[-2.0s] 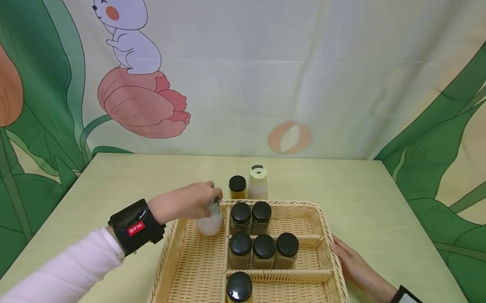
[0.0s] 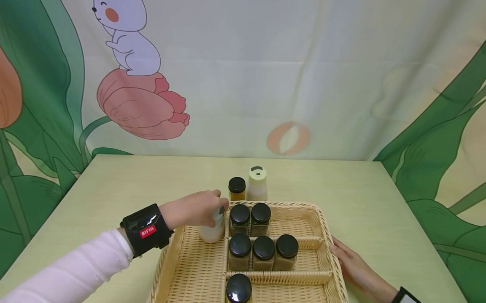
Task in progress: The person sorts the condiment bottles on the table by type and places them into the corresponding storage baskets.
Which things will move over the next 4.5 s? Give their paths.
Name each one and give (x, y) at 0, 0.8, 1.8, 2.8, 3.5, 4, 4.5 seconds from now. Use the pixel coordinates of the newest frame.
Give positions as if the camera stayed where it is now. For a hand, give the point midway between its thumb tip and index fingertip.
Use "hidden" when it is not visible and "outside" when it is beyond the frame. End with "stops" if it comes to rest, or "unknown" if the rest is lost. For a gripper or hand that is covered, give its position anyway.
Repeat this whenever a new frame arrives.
left hand: (217, 211) (222, 207) (232, 185) (237, 183) (237, 186) (236, 186) (233, 181)

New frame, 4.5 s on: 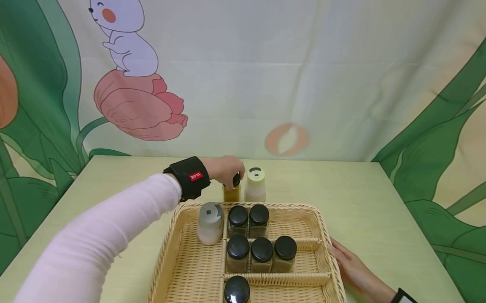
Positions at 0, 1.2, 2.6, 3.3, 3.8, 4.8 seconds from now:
black-lidded jar of yellow spice: (232, 189) (238, 177) (258, 202) (266, 231) (271, 254) (281, 286)
left hand: (231, 182) (238, 169) (256, 188) (264, 217) (268, 238) (272, 271)

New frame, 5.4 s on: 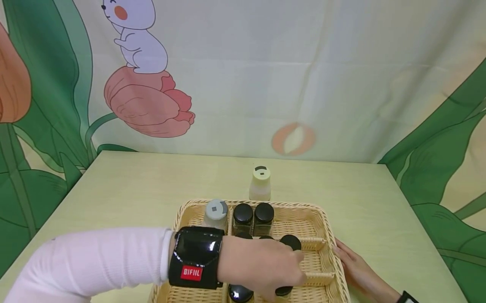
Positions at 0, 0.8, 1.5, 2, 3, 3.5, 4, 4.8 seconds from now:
black-lidded jar of yellow spice: (283, 292) (278, 294) (275, 295) (273, 295) (272, 294) (268, 287) stops
left hand: (276, 280) (273, 283) (270, 283) (267, 282) (268, 282) (272, 280) (276, 253) (269, 203)

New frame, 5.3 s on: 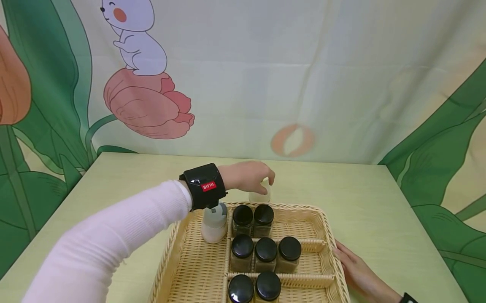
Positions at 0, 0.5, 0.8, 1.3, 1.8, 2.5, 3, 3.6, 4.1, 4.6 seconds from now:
pale yellow-lidded shaker bottle: (260, 190) (260, 190) (260, 190) (260, 190) (260, 190) (259, 187) (260, 187) (260, 187) (259, 186) (255, 180)
left hand: (261, 186) (256, 177) (257, 176) (259, 174) (259, 176) (259, 177) (259, 178) (259, 178) (257, 177) (253, 169)

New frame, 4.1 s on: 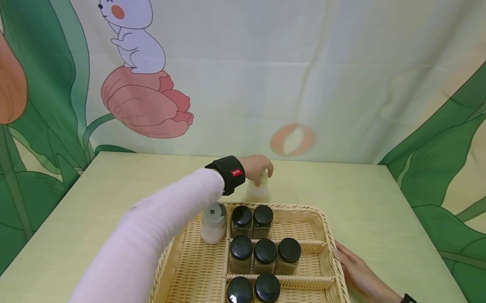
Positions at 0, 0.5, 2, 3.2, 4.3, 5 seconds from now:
pale yellow-lidded shaker bottle: (258, 186) (254, 180) (248, 171) (245, 187) (233, 208) (220, 224)
left hand: (257, 177) (253, 169) (248, 161) (245, 174) (229, 191) (218, 207)

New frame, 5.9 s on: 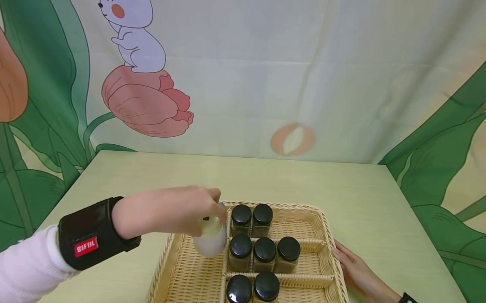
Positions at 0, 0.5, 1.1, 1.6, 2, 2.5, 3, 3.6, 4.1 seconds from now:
pale yellow-lidded shaker bottle: (210, 236) (207, 241) (208, 246) (209, 250) (208, 251) (209, 253) stops
left hand: (207, 221) (206, 227) (207, 231) (208, 233) (208, 234) (208, 236) (209, 237) (209, 237) (210, 240)

